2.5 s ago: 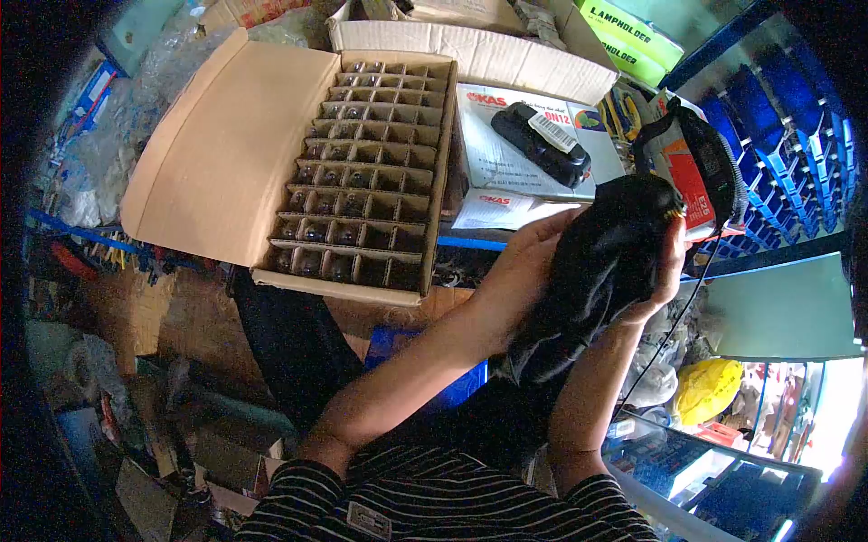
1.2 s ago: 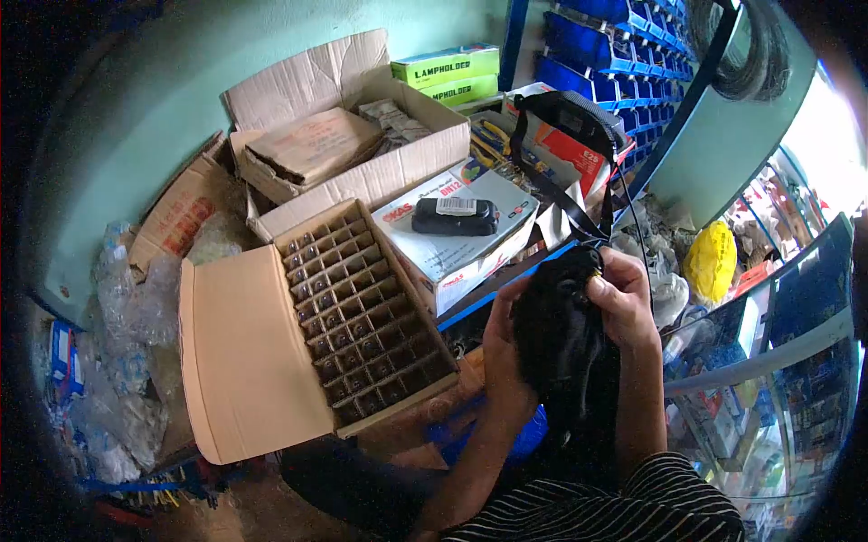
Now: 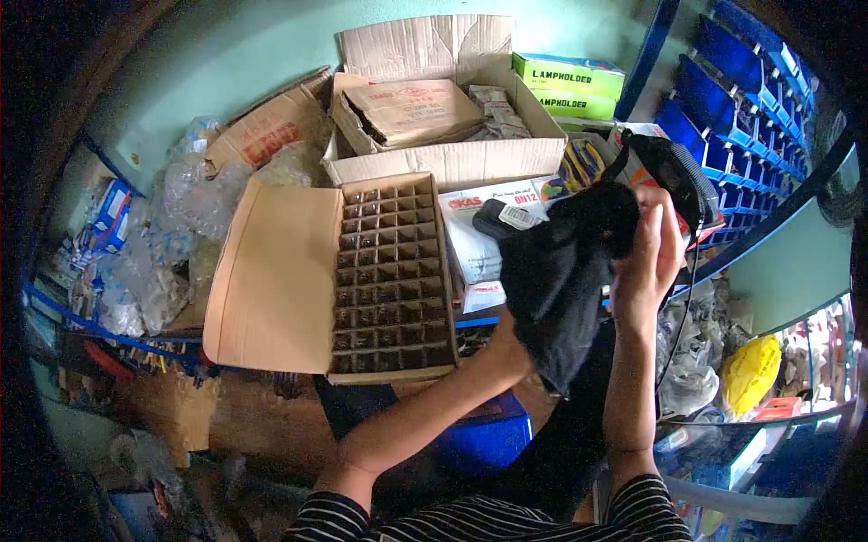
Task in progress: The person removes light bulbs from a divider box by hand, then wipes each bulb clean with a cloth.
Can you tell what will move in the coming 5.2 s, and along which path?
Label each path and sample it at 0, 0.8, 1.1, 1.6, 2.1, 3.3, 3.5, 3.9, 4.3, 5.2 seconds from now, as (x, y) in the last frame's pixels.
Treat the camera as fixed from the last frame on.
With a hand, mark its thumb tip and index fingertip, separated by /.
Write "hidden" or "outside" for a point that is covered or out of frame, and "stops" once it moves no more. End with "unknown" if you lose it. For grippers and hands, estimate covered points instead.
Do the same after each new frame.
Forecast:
black cloth: (559, 278) (534, 282) (495, 288) (518, 291) (541, 307) (279, 282) (223, 310) (234, 305) (249, 284) (342, 290)
small clear bulb with brass base: hidden (585, 235) (553, 244) (595, 199) (583, 167) hidden hidden hidden hidden hidden
small clear bulb with brass base: hidden hidden hidden hidden hidden hidden (347, 206) (359, 201) (343, 186) (382, 199)
left hand: (601, 299)/(600, 257) (564, 284)/(562, 248) (530, 276)/(517, 245) (552, 292)/(549, 274) (596, 323)/(587, 303) (303, 263)/(273, 215) (233, 273)/(210, 240) (229, 275)/(213, 248) (262, 224)/(255, 196) (372, 239)/(369, 220)
right hand: (635, 206)/(626, 195) (587, 228)/(572, 209) (545, 259)/(552, 225) (610, 200)/(606, 198) (586, 168)/(593, 169) (401, 172)/(386, 186) (351, 198)/(362, 195) (369, 206)/(372, 197) (364, 177)/(367, 166) (376, 218)/(391, 193)

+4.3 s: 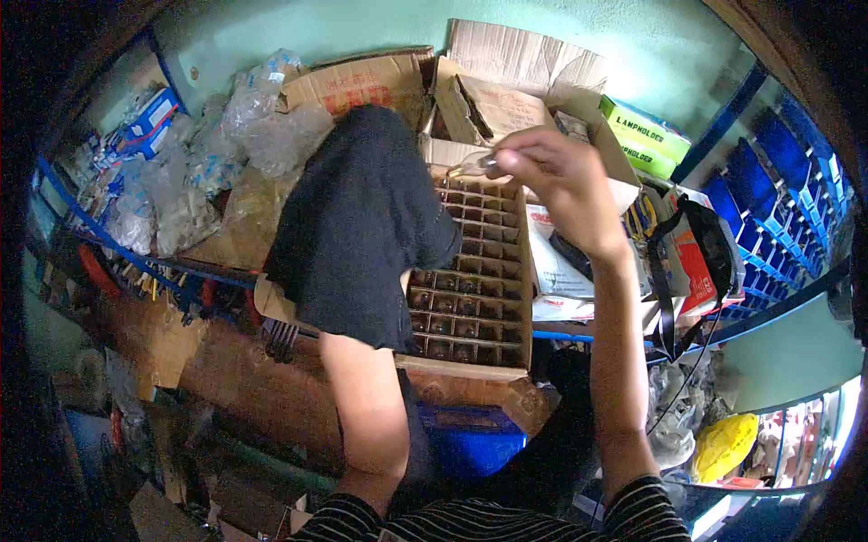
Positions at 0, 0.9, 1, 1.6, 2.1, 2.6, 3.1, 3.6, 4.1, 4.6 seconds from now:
black cloth: (359, 228) (470, 265) (470, 267) (471, 263) (462, 248) (503, 254) (494, 266) (508, 261) (518, 266) (433, 240)
small clear bulb with brass base: (475, 165) (545, 193) (544, 201) (548, 175) (508, 159) (565, 189) (568, 194) (571, 199) (574, 205) (657, 229)
left hand: (403, 169)/(402, 138) (516, 225)/(518, 206) (502, 224)/(506, 204) (501, 208)/(508, 172) (505, 211)/(509, 177) (558, 242)/(561, 188) (550, 243)/(541, 223) (538, 263)/(560, 216) (592, 228)/(581, 186) (478, 175)/(451, 118)
right hand: (502, 165)/(500, 155) (547, 208)/(559, 191) (542, 217)/(559, 193) (555, 203)/(572, 178) (570, 193)/(569, 161) (575, 179)/(570, 172) (558, 195)/(561, 212) (579, 173)/(568, 211) (613, 186)/(595, 204) (660, 223)/(661, 225)

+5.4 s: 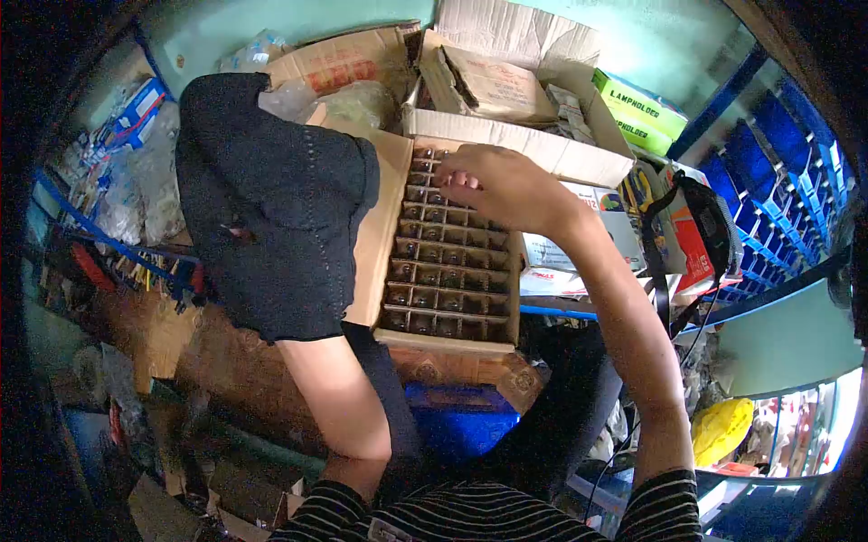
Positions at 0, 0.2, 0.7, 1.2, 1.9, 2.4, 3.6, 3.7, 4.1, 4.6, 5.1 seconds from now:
black cloth: (271, 206) (255, 207) (330, 194) (409, 233) (411, 226) (399, 217) (407, 222) (401, 218) (420, 214) (437, 221) (426, 217)
small clear bulb with brass base: hidden (431, 191) (481, 133) (501, 147) (509, 138) (417, 113) (475, 160) (464, 172) (472, 161) (485, 144) (477, 140)
left hand: (247, 154)/(246, 103) (249, 153)/(245, 105) (395, 143)/(397, 95) (459, 169)/(460, 133) (457, 159)/(465, 132) (414, 118)/(448, 137) (458, 175)/(459, 146) (454, 178)/(449, 138) (477, 177)/(471, 138) (489, 170)/(487, 148) (461, 177)/(476, 137)
right hand: (454, 190)/(451, 180) (443, 195)/(442, 187) (513, 132)/(499, 121) (502, 163)/(502, 140) (512, 157)/(518, 120) (531, 152)/(542, 89) (484, 175)/(494, 182) (472, 183)/(490, 183) (509, 159)/(519, 182) (517, 168)/(513, 179) (521, 172)/(528, 111)

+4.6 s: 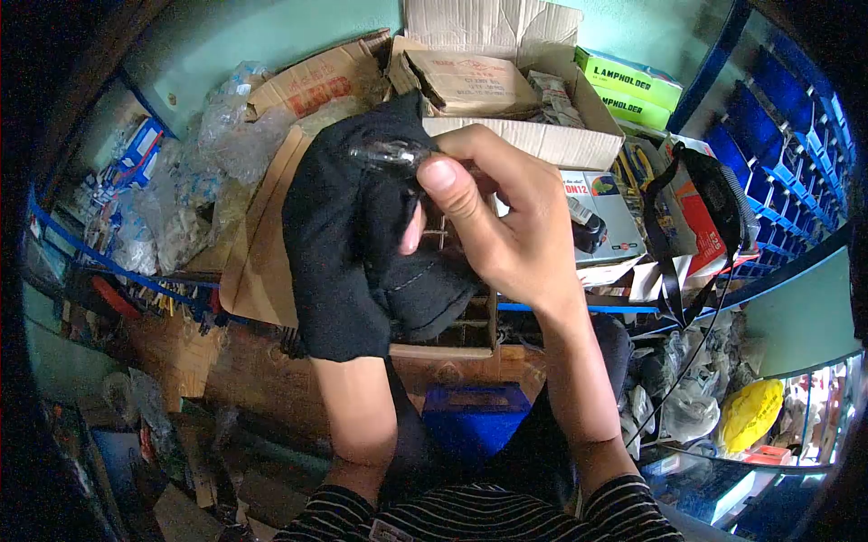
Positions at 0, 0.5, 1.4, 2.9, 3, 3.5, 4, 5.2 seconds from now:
black cloth: (364, 237) (366, 232) (373, 216) (240, 214) (228, 214) (248, 212) (350, 240) (365, 235)
small clear bulb with brass base: (391, 154) (409, 146) (516, 165) hidden hidden hidden hidden hidden
small clear bulb with brass base: hidden hidden hidden (418, 249) (415, 248) (413, 220) (438, 153) (409, 164)
left hand: (409, 178)/(409, 155) (400, 186)/(405, 145) (382, 175)/(390, 155) (187, 215)/(209, 174) (174, 218)/(193, 169) (217, 195)/(239, 170) (381, 191)/(398, 188) (404, 182)/(404, 153)
right hand: (422, 173)/(434, 182) (423, 176)/(420, 111) (537, 160)/(507, 136) (431, 251)/(425, 231) (426, 259)/(421, 239) (433, 209)/(431, 193) (431, 158)/(433, 146) (429, 169)/(428, 119)

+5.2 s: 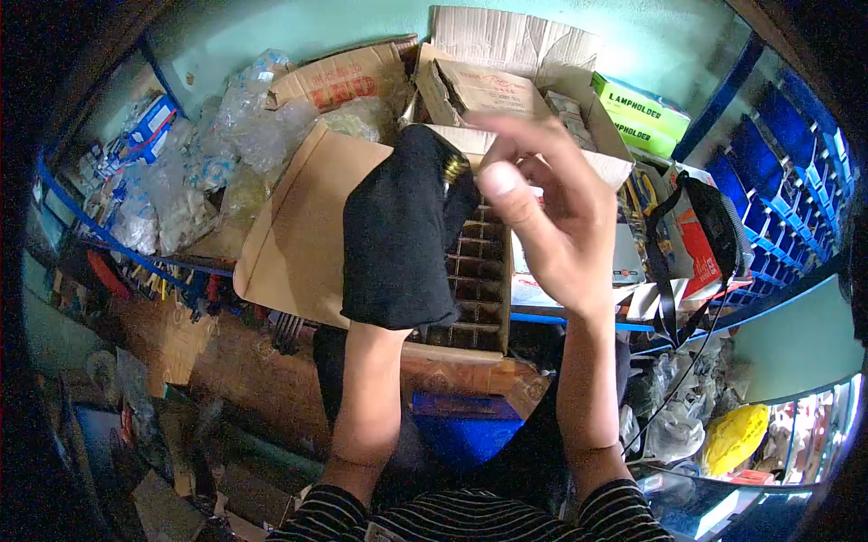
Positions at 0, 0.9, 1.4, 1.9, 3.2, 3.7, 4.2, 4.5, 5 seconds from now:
black cloth: (404, 230) (413, 232) (347, 213) (301, 211) (222, 258) (361, 217) (427, 243) (424, 248) (424, 251)
small clear bulb with brass base: (453, 168) (482, 170) (643, 200) hidden hidden hidden hidden hidden hidden
small clear bulb with brass base: hidden hidden hidden hidden (436, 280) (486, 142) (507, 171) (488, 197) hidden
left hand: (448, 184)/(448, 157) (413, 172)/(416, 147) (304, 165)/(315, 141) (263, 179)/(272, 154) (210, 215)/(215, 214) (348, 194)/(357, 188) (451, 232)/(443, 210) (470, 224)/(461, 198) (518, 206)/(510, 179)
right hand: (484, 175)/(485, 129) (510, 186)/(503, 166) (648, 200)/(650, 192) (676, 230)/(679, 224) (448, 288)/(446, 272) (526, 144)/(526, 117) (515, 174)/(514, 166) (498, 211)/(495, 191) (531, 200)/(536, 195)

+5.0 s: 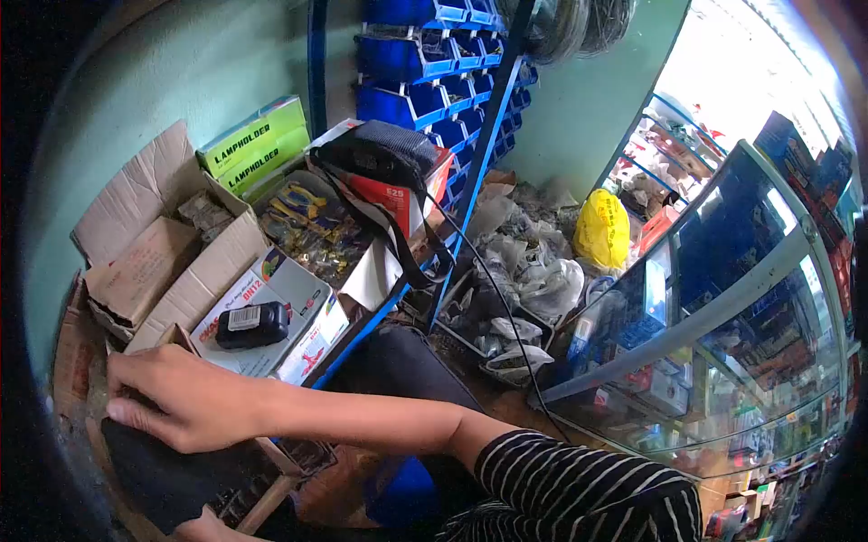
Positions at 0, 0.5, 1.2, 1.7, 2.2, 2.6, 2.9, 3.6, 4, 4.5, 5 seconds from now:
black cloth: (170, 477) (184, 457) (142, 477) (149, 480) (162, 472) (165, 490) (168, 485) (161, 483) (151, 484) (176, 484) (177, 474)
small clear bulb with brass base: hidden hidden (112, 429) (124, 413) (137, 407) (138, 430) (138, 416) (110, 415) (113, 421) (133, 426) hidden
left hand: (173, 385)/(157, 371) (162, 434)/(140, 414) (136, 465)/(114, 434) (160, 466)/(125, 431) (168, 438)/(137, 407) (166, 461)/(137, 427) (159, 462)/(134, 431) (140, 466)/(123, 435) (145, 442)/(123, 417) (163, 449)/(139, 425) (188, 469)/(162, 447)
right hand: (132, 430)/(137, 413) (125, 402)/(119, 388) (127, 441)/(99, 399) (125, 427)/(114, 410) (128, 431)/(125, 406) (145, 437)/(119, 429) (136, 436)/(128, 416) (119, 423)/(108, 393) (136, 445)/(116, 439) (133, 453)/(111, 429) (127, 432)/(137, 409)

